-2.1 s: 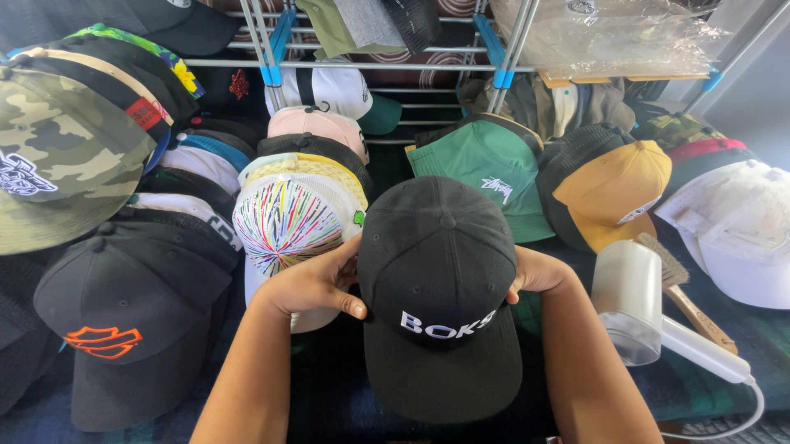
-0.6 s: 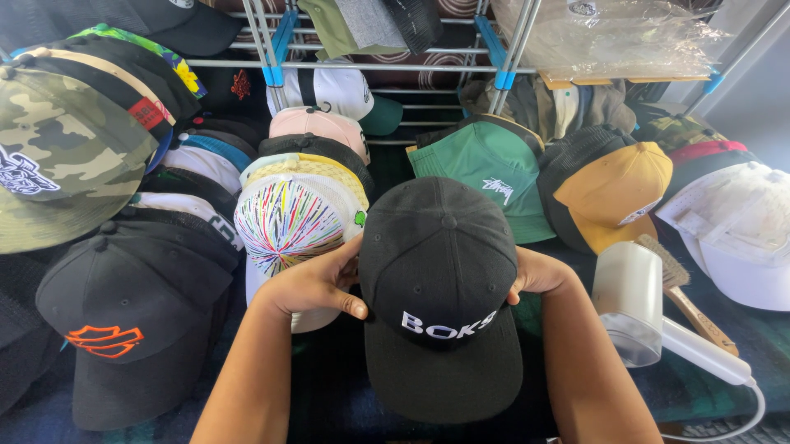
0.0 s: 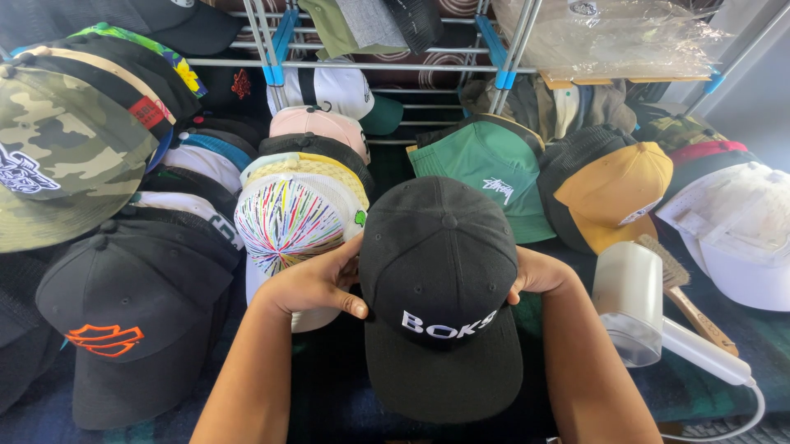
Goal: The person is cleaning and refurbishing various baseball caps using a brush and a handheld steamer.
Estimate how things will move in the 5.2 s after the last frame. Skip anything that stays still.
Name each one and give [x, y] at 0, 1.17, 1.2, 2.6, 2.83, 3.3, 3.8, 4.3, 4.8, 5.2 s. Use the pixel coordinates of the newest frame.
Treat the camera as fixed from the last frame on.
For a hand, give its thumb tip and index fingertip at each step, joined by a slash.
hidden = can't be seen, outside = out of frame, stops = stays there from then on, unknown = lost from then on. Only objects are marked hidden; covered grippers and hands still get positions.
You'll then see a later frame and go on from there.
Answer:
left hand: [377, 325]/[386, 223] [376, 325]/[386, 223] [376, 326]/[386, 223] [376, 326]/[385, 222] [377, 324]/[386, 221] [375, 322]/[387, 221] [380, 317]/[386, 221] [378, 287]/[372, 198] [380, 268]/[365, 201] [377, 269]/[364, 202]
right hand: [512, 301]/[471, 269] [513, 300]/[474, 269] [513, 299]/[473, 268] [513, 301]/[475, 271] [514, 300]/[472, 258] [515, 297]/[468, 243] [512, 293]/[474, 235] [494, 251]/[462, 194] [528, 219]/[487, 186] [530, 226]/[497, 192]

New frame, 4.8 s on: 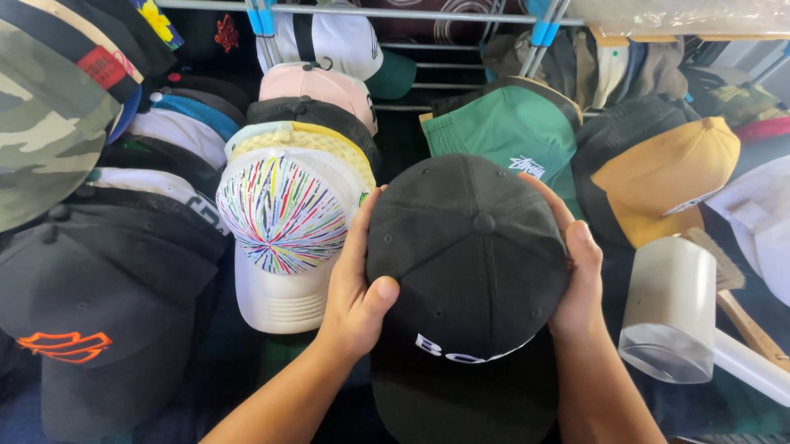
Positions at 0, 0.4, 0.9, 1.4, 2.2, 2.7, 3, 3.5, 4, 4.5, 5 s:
black BOKS baseball cap: [465, 302] [465, 302] [466, 309] [471, 327] [468, 317] [463, 326] [466, 318] [463, 318] [464, 313] stops
left hand: [390, 284]/[372, 189] [387, 286]/[371, 192] [370, 267]/[370, 199] [369, 258]/[355, 202] [380, 269]/[365, 212] [399, 201]/[413, 171] [396, 194]/[421, 170] [388, 201]/[415, 172] [429, 184]/[465, 156] [404, 165]/[398, 178] [370, 312]/[368, 275]
right hand: [583, 222]/[525, 172] [579, 228]/[535, 179] [570, 233]/[533, 184] [590, 221]/[561, 181] [570, 251]/[546, 204] [528, 207]/[512, 168] [529, 185]/[483, 177] [527, 193]/[488, 179] [468, 172]/[456, 162] [491, 192]/[470, 170] [547, 301]/[528, 276]

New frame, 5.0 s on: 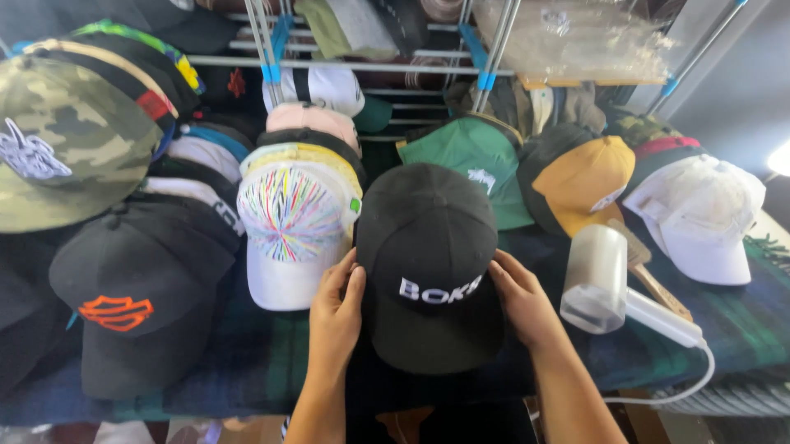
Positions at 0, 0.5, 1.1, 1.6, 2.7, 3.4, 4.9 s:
black BOKS baseball cap: [430, 268] [456, 237] [497, 362] [466, 342] [443, 281] [440, 274] [431, 275]
left hand: [358, 268]/[356, 245] [367, 277]/[317, 212] [382, 332]/[373, 337] [377, 304]/[380, 278] [453, 252]/[438, 203] [386, 207]/[409, 187] [352, 191]/[375, 192]
right hand: [490, 257]/[477, 244] [535, 249]/[568, 184] [591, 298]/[572, 269] [558, 274]/[540, 272] [453, 239]/[439, 211] [476, 200]/[451, 178] [478, 179]/[468, 189]

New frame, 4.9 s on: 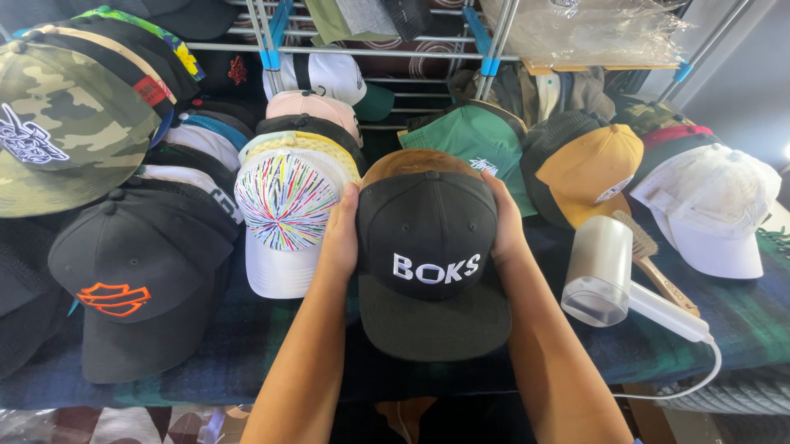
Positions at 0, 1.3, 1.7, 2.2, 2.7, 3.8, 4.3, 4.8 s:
left hand: [352, 179]/[376, 180] [344, 195]/[363, 179] stops
right hand: [481, 168]/[471, 178] [506, 206]/[463, 203] [510, 196]/[464, 208] stops

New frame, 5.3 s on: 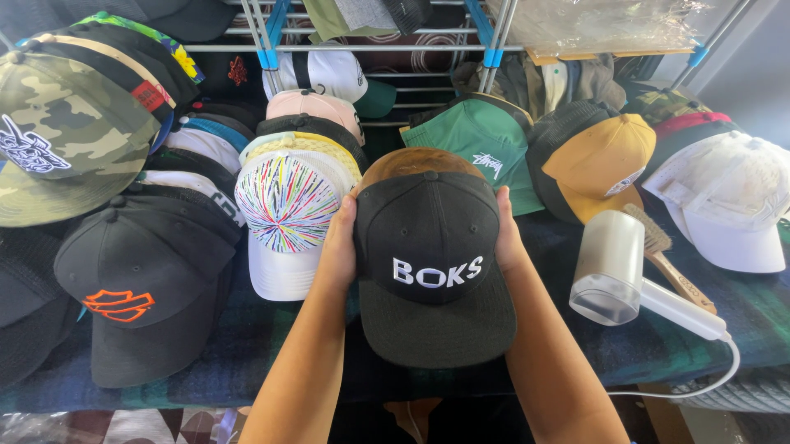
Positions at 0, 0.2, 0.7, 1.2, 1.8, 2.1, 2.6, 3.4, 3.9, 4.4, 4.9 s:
black BOKS baseball cap: [433, 268] [434, 268] [433, 268] [435, 269] [435, 297] [419, 356] [323, 398] [79, 168] [62, 148] [41, 148] [41, 148]
left hand: [345, 194]/[367, 172] [344, 193]/[366, 175] [345, 191]/[369, 171] [349, 197]/[371, 175] [357, 229]/[359, 202] [302, 289]/[340, 259] [192, 370]/[216, 337] outside outside [45, 272]/[26, 253] [578, 295]/[587, 267]
right hand: [518, 186]/[466, 210] [520, 187]/[469, 211] [519, 188]/[470, 212] [518, 191]/[472, 205] [507, 242]/[489, 258] [509, 268]/[491, 293] [381, 311]/[360, 324] [110, 176]/[147, 127] [105, 190]/[114, 166] [226, 301]/[213, 285] [647, 283]/[634, 272]

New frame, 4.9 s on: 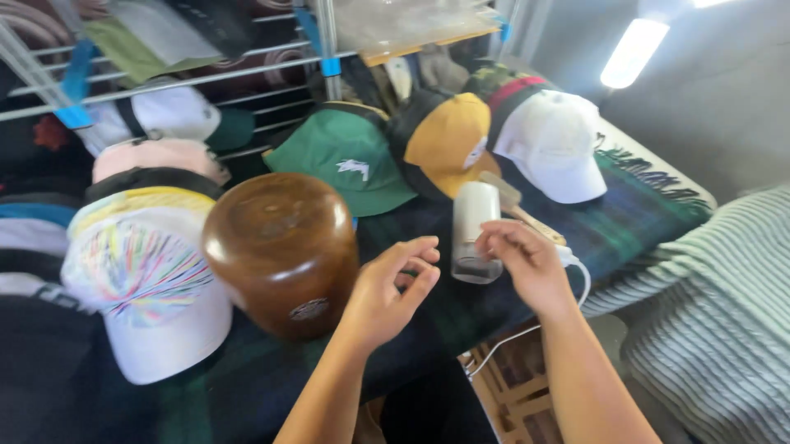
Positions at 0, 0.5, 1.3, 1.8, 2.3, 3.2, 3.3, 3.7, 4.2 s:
mustard yellow baseball cap: [449, 144] [449, 144] [449, 144] [454, 149] [466, 136] [325, 241] [310, 244] [310, 252] [297, 260]
left hand: [432, 270]/[433, 243] [482, 209]/[460, 186] [441, 200]/[433, 191] [444, 197]/[438, 193] [425, 180]/[409, 169] [230, 222]/[222, 198] [213, 201]/[198, 191] [218, 181]/[235, 193] [239, 186]/[246, 176]
right hand: [490, 239]/[479, 232] [506, 175]/[506, 170] [479, 161]/[510, 158] [451, 181]/[497, 147] [511, 129]/[515, 134] [392, 198]/[385, 186] [383, 211]/[372, 207] [379, 246]/[364, 233] [373, 255]/[359, 243]

